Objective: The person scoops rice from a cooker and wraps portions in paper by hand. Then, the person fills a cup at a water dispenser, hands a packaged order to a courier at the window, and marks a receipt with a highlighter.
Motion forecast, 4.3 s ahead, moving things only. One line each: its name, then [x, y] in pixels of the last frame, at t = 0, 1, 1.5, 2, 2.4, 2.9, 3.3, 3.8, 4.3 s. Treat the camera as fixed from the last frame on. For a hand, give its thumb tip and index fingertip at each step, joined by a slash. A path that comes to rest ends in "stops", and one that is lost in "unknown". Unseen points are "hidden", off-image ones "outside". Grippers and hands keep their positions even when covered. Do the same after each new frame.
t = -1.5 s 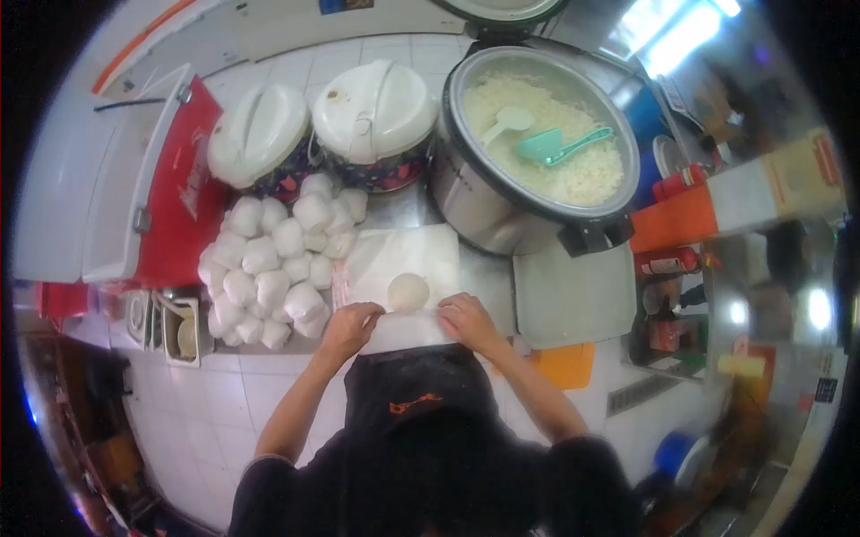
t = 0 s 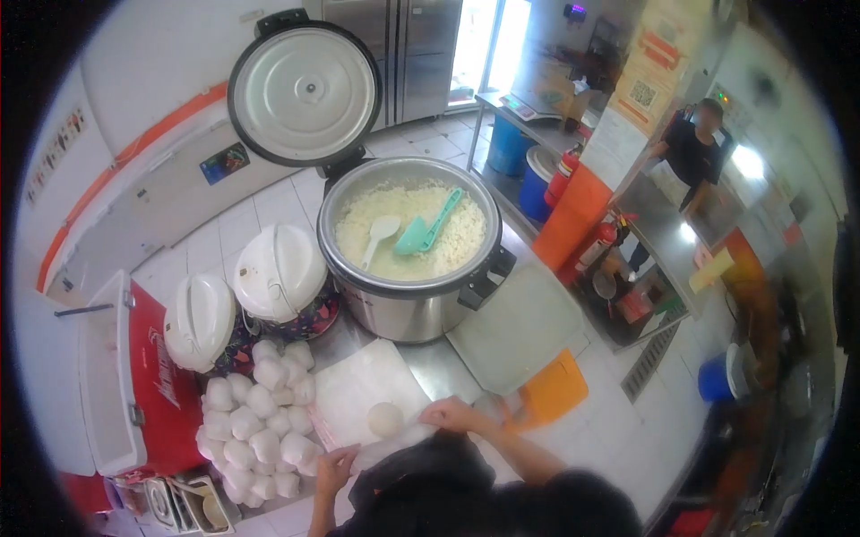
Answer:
white wrapping paper: [372, 400] [369, 405] [367, 405] [374, 404] [374, 401] [368, 406] [381, 415] stops
left hand: [355, 453]/[356, 448] [367, 457]/[362, 447] [340, 438]/[344, 445] [343, 437]/[342, 446] [353, 401]/[336, 376] [337, 408]/[340, 403] [389, 440]/[392, 431] [388, 437]/[385, 429] [386, 442]/[385, 433]
right hand: [426, 418]/[422, 419] [426, 415]/[421, 405] [410, 405]/[407, 404] [414, 395]/[420, 398] [381, 373]/[368, 357] [366, 387]/[358, 374] [374, 400]/[376, 398] [393, 426]/[377, 416] [400, 431]/[390, 419]

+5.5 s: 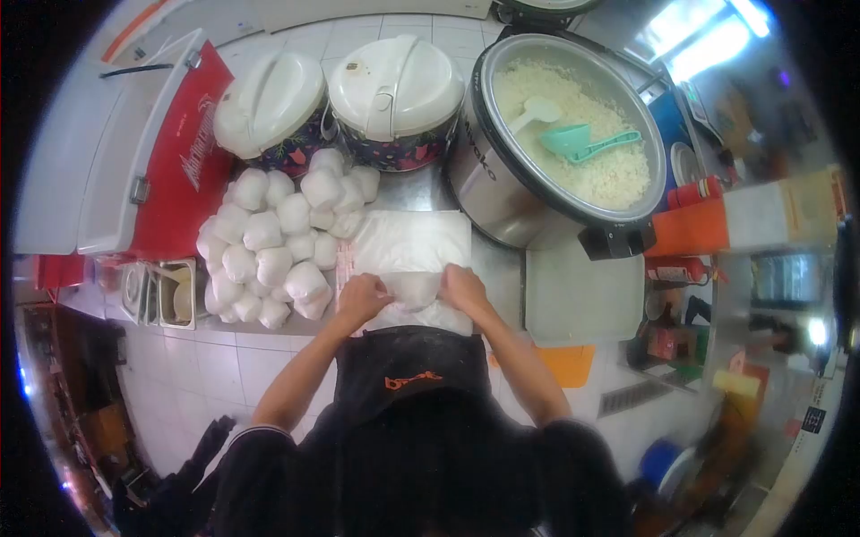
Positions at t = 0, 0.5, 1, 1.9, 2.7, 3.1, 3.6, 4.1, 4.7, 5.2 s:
teal rice scoop: [580, 144] [580, 144] [580, 144] [580, 144] [580, 144] [580, 144] [580, 144] [580, 144] [601, 122] [649, 104]
white rice paddle: [536, 111] [536, 111] [536, 111] [536, 111] [536, 111] [536, 111] [536, 111] hidden hidden [586, 77]
white wrapping paper: [411, 289] [414, 298] [412, 303] [371, 337] [415, 309] [309, 252] [286, 213] hidden hidden hidden
round rice portion: [413, 290] [414, 298] [412, 304] [371, 337] [414, 308] [311, 250] [287, 212] hidden hidden hidden
left hand: [391, 300]/[384, 291] [390, 297]/[387, 297] [397, 301]/[402, 288] [393, 359]/[367, 318] [425, 313]/[415, 289] [267, 352]/[268, 324] [279, 385]/[278, 375] [385, 307]/[369, 315] [524, 123]/[529, 96] [583, 93]/[581, 83]
right hand: [443, 288]/[449, 284] [435, 306]/[436, 300] [432, 286]/[423, 280] [380, 357]/[381, 336] [421, 346]/[435, 297] [305, 238]/[315, 224] [269, 202]/[269, 186] [569, 104]/[559, 99] [619, 119]/[617, 115] [664, 126]/[665, 108]

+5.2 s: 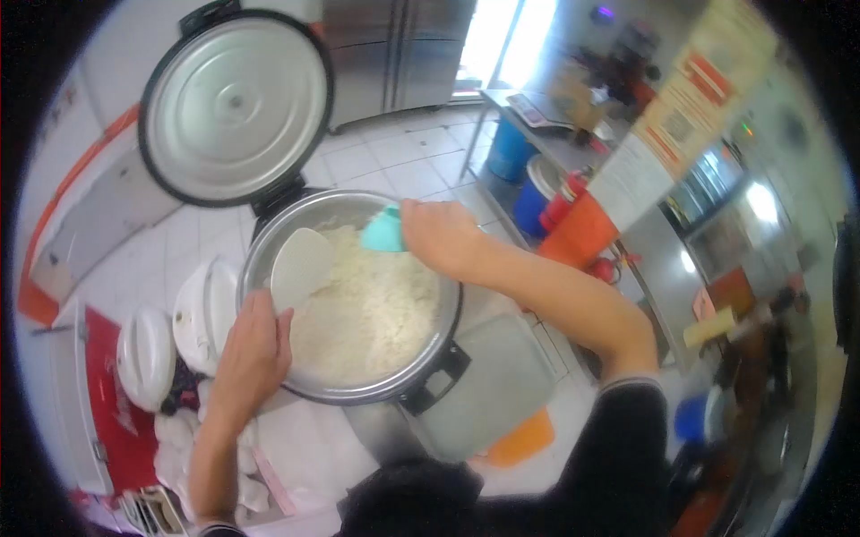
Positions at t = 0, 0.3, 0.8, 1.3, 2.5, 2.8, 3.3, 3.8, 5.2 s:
teal rice scoop: [386, 231] [403, 263] [358, 333] [377, 330] [388, 224] [404, 229] [368, 426] [353, 443] [370, 346]
white rice paddle: [298, 270] [261, 409] [250, 420] [225, 385] [320, 228] [348, 244] [316, 289] stops
round rice portion: hidden hidden hidden [347, 358] [365, 233] [382, 239] [359, 459] [302, 461] [287, 487]
left hand: [274, 324]/[274, 308] [254, 454]/[230, 426] [243, 472]/[224, 446] [220, 439]/[210, 413] [315, 309]/[320, 296] [328, 289]/[331, 297] [221, 452]/[211, 438] [307, 494]/[290, 484] [293, 503]/[287, 496]
right hand: [420, 235]/[414, 213] [431, 258]/[443, 256] [361, 337]/[380, 329] [388, 330]/[395, 325] [383, 267]/[387, 271] [392, 272]/[403, 276] [390, 479]/[357, 476] [331, 472]/[315, 481] [344, 486]/[340, 474]

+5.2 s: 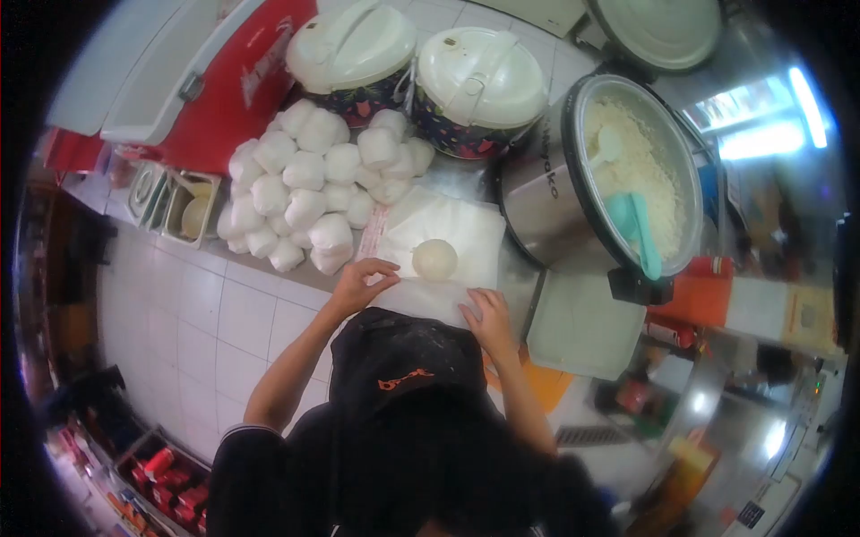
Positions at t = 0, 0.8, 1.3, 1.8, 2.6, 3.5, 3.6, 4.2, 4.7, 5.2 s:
white wrapping paper: [437, 260] [434, 262] [436, 255] [435, 260] [432, 283] [423, 280] [424, 280] [425, 290] [433, 297] [428, 287]
round rice portion: [434, 259] [434, 259] [434, 259] [434, 259] hidden [438, 281] [438, 283] [436, 281] [442, 288] [414, 292]
left hand: [396, 286]/[395, 275] [386, 277]/[379, 283] [392, 265]/[385, 268] [419, 236]/[428, 222] [414, 311]/[429, 300] [402, 289]/[406, 278] [409, 284]/[406, 270] [407, 287]/[405, 284] [417, 285]/[418, 271] [398, 263]/[403, 258]
right hand: [464, 307]/[470, 294] [480, 291]/[478, 290] [476, 283]/[482, 285] [472, 248]/[472, 233] [438, 295]/[430, 280] [459, 299]/[465, 290] [455, 287]/[465, 286] [454, 296]/[450, 287] [457, 296]/[443, 278] [434, 304]/[429, 285]

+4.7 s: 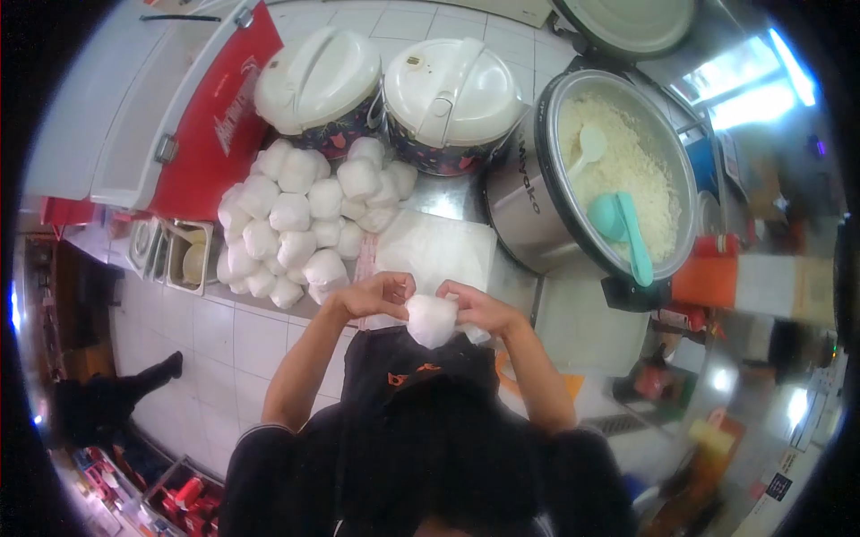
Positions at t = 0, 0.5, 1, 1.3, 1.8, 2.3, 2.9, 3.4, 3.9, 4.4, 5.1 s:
teal rice scoop: [619, 228] [619, 228] [619, 228] [619, 228] [619, 228] [612, 216] [633, 142] [622, 179] [585, 208] [622, 162] [638, 155]
white rice paddle: [589, 148] [589, 148] [589, 148] [589, 148] [589, 148] [589, 148] [611, 134] [431, 173] [516, 190] [652, 75] [701, 164]
white wrapping paper: [431, 320] [414, 318] [380, 369] [329, 325] [286, 192] hidden hidden hidden hidden hidden hidden
round rice portion: [431, 320] [416, 316] [384, 366] [333, 320] [290, 189] hidden hidden hidden hidden hidden hidden
round rice portion: hidden hidden hidden hidden hidden hidden hidden hidden hidden [640, 147] [683, 157]
left hand: [410, 315]/[409, 301] [389, 296]/[395, 287] [397, 394]/[386, 356] [342, 321]/[326, 306] [257, 294]/[261, 282] [337, 230]/[341, 235] [608, 153]/[602, 150] [436, 231]/[421, 201] [508, 234]/[507, 224] [641, 98]/[634, 86] [698, 185]/[691, 177]
right hand: [450, 321]/[435, 304] [428, 332]/[421, 314] [378, 359]/[362, 310] [352, 365]/[323, 319] [266, 200]/[286, 180] [634, 222]/[648, 199] [671, 168]/[678, 160] [666, 198]/[671, 204] [622, 232]/[639, 247] [665, 193]/[668, 203] [679, 203]/[671, 211]

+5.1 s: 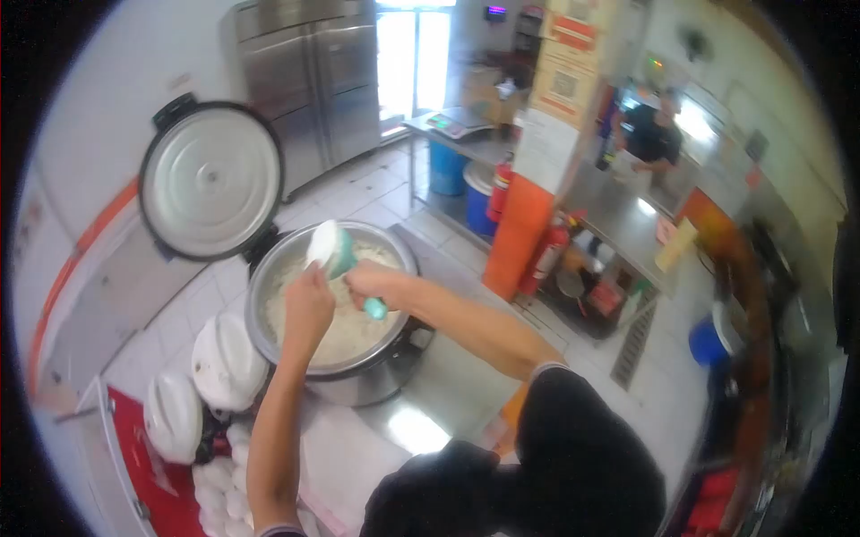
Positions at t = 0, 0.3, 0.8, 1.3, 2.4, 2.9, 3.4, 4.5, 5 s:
teal rice scoop: [344, 262] [355, 254] [344, 247] [357, 398] [352, 289] [326, 324] stops
white rice paddle: [322, 247] [314, 265] [312, 278] [301, 310] stops
round rice portion: [329, 247] [344, 246] [342, 234] [343, 383] [352, 470] stops
left hand: [322, 270]/[323, 267] [304, 286]/[304, 290] [311, 299]/[306, 302] [281, 437]/[268, 429] [375, 510]/[363, 503] [352, 499]/[351, 498] [355, 500]/[351, 495] [354, 494]/[352, 493] [350, 497]/[343, 494]
right hand: [347, 281]/[349, 291] [349, 274]/[360, 272] [349, 265]/[356, 266] [366, 403]/[360, 408] [332, 360]/[346, 310] [386, 480]/[385, 474] [385, 474]/[386, 470] [388, 480]/[386, 472] [384, 474]/[383, 469]

